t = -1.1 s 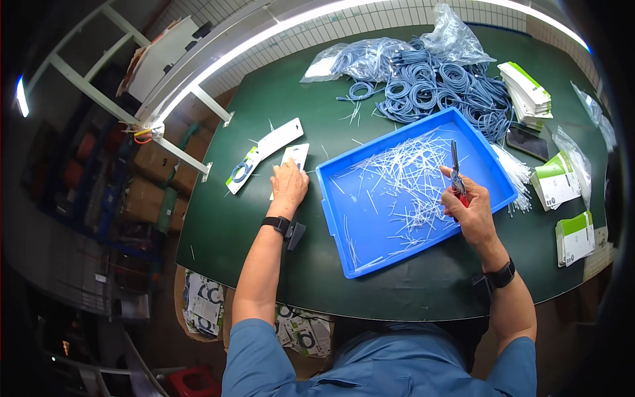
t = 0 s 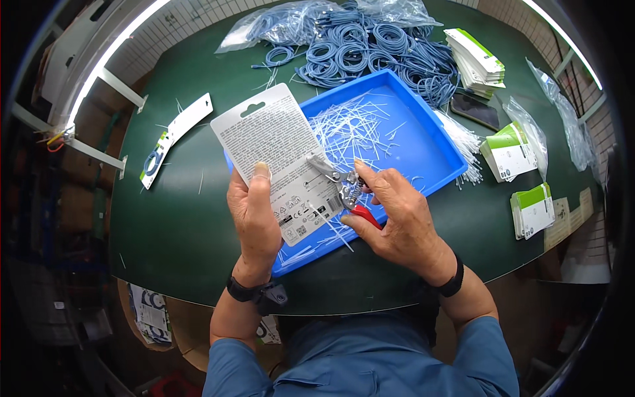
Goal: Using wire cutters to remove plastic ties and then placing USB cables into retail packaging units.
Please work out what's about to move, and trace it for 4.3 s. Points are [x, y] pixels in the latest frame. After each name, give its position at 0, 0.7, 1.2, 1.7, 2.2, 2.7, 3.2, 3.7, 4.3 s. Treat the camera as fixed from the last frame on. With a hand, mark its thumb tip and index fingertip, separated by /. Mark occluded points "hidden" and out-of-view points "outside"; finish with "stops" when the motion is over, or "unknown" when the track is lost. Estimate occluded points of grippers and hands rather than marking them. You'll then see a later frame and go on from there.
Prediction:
USB cable on green and white retail card: [279, 162] [301, 185] [313, 190] [308, 188] [309, 187] [315, 187] [310, 179] [265, 142] [193, 197]
red-handled wire cutters: [349, 192] [360, 214] [367, 254] [363, 249] [355, 241] [346, 234] [346, 234] [375, 181] [297, 220]
left hand: [257, 168]/[269, 146] [285, 184]/[296, 159] [291, 177]/[303, 160] [287, 178]/[299, 159] [283, 184]/[302, 164] [292, 190]/[309, 162] [291, 182]/[305, 156] [244, 154]/[251, 136] [189, 170]/[220, 185]
right hand: [350, 219]/[358, 163] [361, 238]/[368, 190] [372, 272]/[377, 228] [365, 272]/[372, 225] [359, 268]/[368, 219] [348, 265]/[354, 212] [352, 260]/[356, 214] [371, 215]/[378, 159] [315, 247]/[299, 195]

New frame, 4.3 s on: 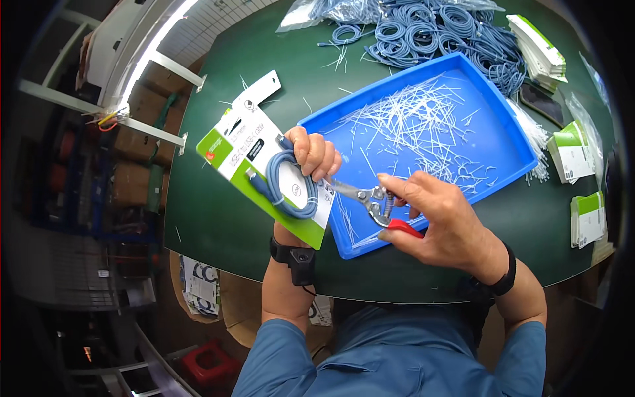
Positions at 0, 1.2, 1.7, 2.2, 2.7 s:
USB cable on green and white retail card: [268, 172] [269, 189] [279, 184] [298, 185] [313, 179]
red-handled wire cutters: [377, 202] [370, 233] [391, 199] [375, 211] [389, 197]
left hand: [265, 144]/[298, 161] [267, 135]/[302, 180] [271, 165]/[304, 163] [299, 163]/[320, 163] [302, 155]/[326, 161]
right hand: [391, 232]/[382, 176] [393, 253]/[380, 211] [377, 233]/[381, 192] [351, 218]/[360, 193] [368, 208]/[372, 192]

